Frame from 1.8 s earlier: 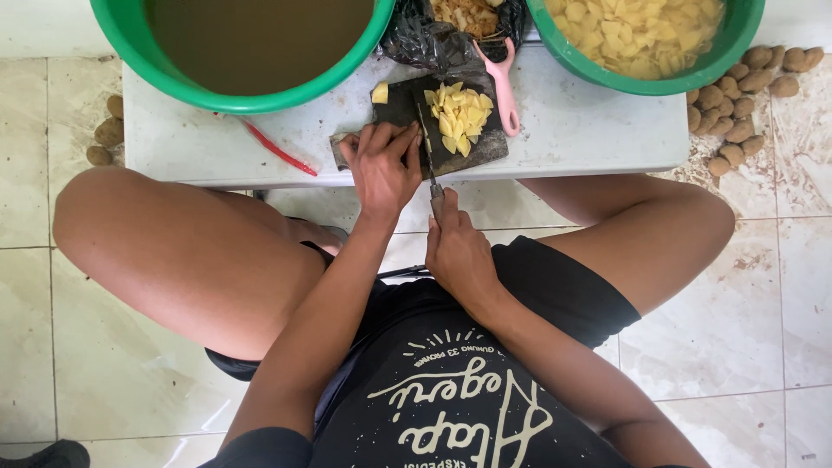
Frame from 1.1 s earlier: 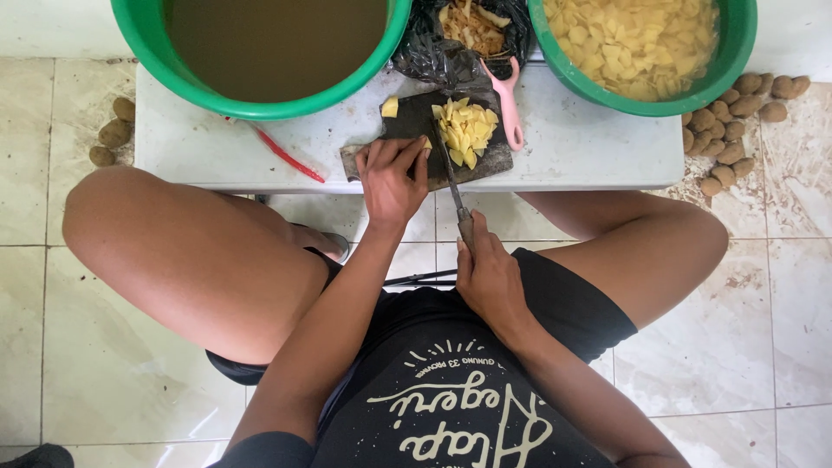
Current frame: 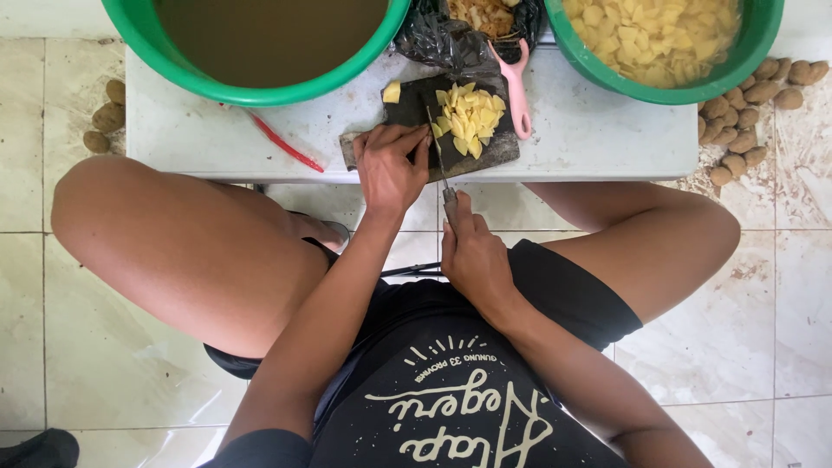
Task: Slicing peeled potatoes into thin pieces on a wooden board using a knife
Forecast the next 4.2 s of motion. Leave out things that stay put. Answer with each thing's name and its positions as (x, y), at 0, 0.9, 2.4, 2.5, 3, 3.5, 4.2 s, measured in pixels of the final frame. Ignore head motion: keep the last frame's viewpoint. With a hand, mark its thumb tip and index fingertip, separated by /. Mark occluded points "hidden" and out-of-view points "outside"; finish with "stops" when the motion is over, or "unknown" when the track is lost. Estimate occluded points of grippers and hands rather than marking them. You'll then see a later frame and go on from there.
knife with worn handle: (443, 178) (460, 185) (445, 185) (451, 201) (461, 204) (455, 206) (442, 182)
right hand: (446, 225)/(458, 191) (464, 240)/(476, 204) (451, 238)/(463, 205) (453, 251)/(466, 218) (463, 255)/(476, 217) (456, 259)/(469, 218) (447, 240)/(460, 203)

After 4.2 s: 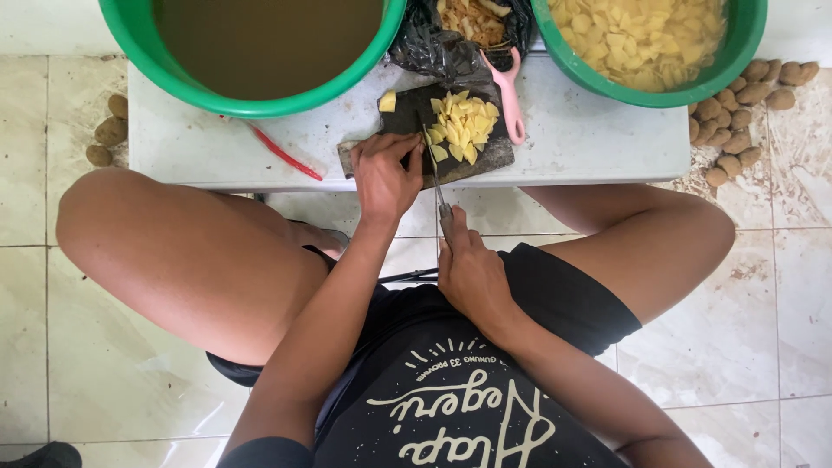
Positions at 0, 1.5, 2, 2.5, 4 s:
knife with worn handle: (438, 189) (450, 209) (440, 203) (457, 217) (449, 211)
right hand: (444, 245)/(456, 208) (455, 261)/(467, 225) (443, 258)/(456, 220) (460, 268)/(472, 234) (453, 262)/(465, 223)

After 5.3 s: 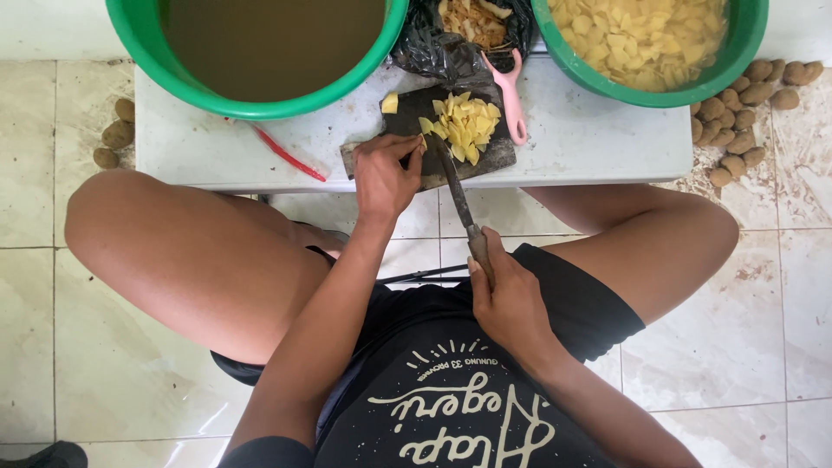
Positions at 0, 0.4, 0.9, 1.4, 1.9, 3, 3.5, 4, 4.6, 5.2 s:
knife with worn handle: (465, 213) (450, 210) (441, 194) (471, 232) (452, 212) (467, 222) (451, 217) (437, 193) (462, 220) (446, 212)
right hand: (469, 263)/(480, 227) (455, 263)/(468, 226) (447, 248)/(459, 211) (480, 282)/(488, 246) (458, 265)/(470, 229) (473, 273)/(484, 232) (457, 271)/(468, 232) (444, 246)/(456, 210) (467, 271)/(478, 237) (452, 264)/(465, 227)

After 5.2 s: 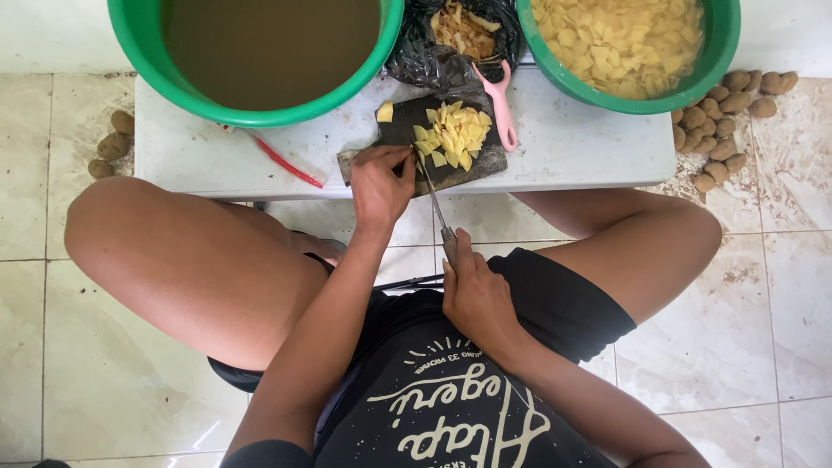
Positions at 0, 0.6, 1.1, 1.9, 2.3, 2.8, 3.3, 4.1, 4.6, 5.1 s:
knife with worn handle: (441, 216) (442, 202) (466, 222) (482, 233) (475, 232) (467, 229) (468, 223) (447, 219) stops
right hand: (447, 266)/(460, 230) (454, 252)/(463, 216) (481, 268)/(486, 232) (501, 276)/(502, 241) (498, 277)/(501, 241) (482, 274)/(488, 239) (479, 269)/(487, 233) (453, 263)/(461, 231) stops

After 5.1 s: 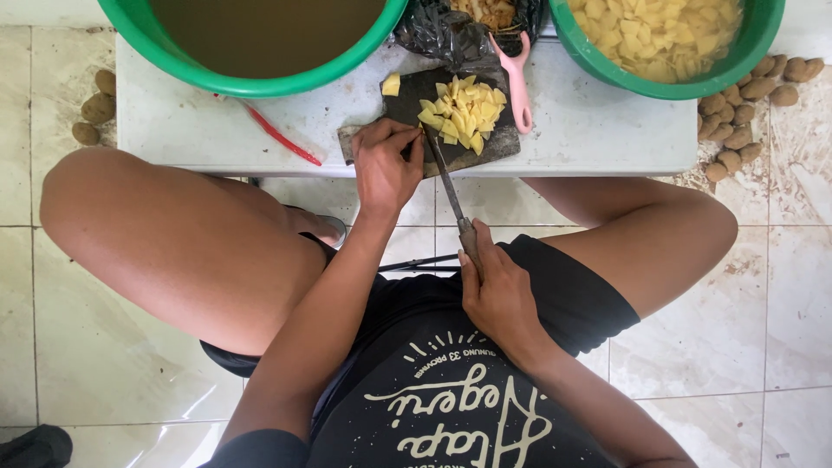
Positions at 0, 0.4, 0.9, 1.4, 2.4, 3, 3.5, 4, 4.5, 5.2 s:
knife with worn handle: (456, 207) (453, 204) (456, 206) (468, 215) (456, 208) (453, 212) (466, 196) (516, 177) (530, 184) (467, 203)
left hand: (420, 135)/(420, 130) (419, 136)/(420, 131) (420, 136)/(420, 133) (419, 139)/(423, 133) (418, 138)/(419, 134) (397, 125)/(403, 115) (397, 127)/(402, 115) (512, 178)/(510, 156) (485, 140)/(482, 123) (407, 97)/(410, 85)
right hand: (461, 257)/(470, 220) (457, 253)/(469, 217) (462, 255)/(473, 218) (471, 266)/(482, 226) (461, 256)/(473, 219) (460, 258)/(469, 222) (469, 241)/(479, 203) (534, 221)/(532, 192) (555, 237)/(556, 214) (479, 247)/(486, 208)

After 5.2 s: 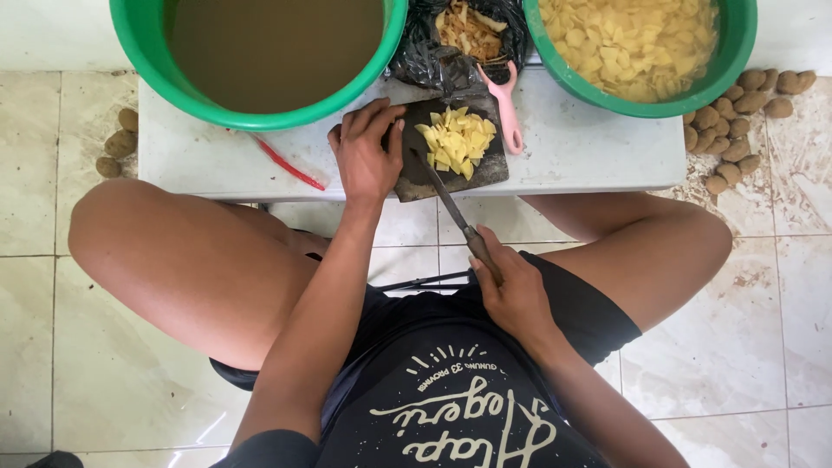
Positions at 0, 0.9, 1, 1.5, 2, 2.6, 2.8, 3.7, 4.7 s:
knife with worn handle: (459, 218) (445, 192) (441, 192) (437, 195) (435, 196) (434, 196) (435, 195) (435, 212) (436, 198)
left hand: (400, 122)/(402, 111) (404, 149)/(405, 137) (403, 148)/(402, 137) (406, 148)/(409, 141) stops
right hand: (473, 260)/(477, 223) (458, 240)/(467, 205) (452, 242)/(463, 205) (447, 244)/(457, 206) (445, 246)/(455, 207) (444, 248)/(453, 211) (444, 247)/(452, 211) (444, 261)/(452, 226) (445, 248)/(457, 212)

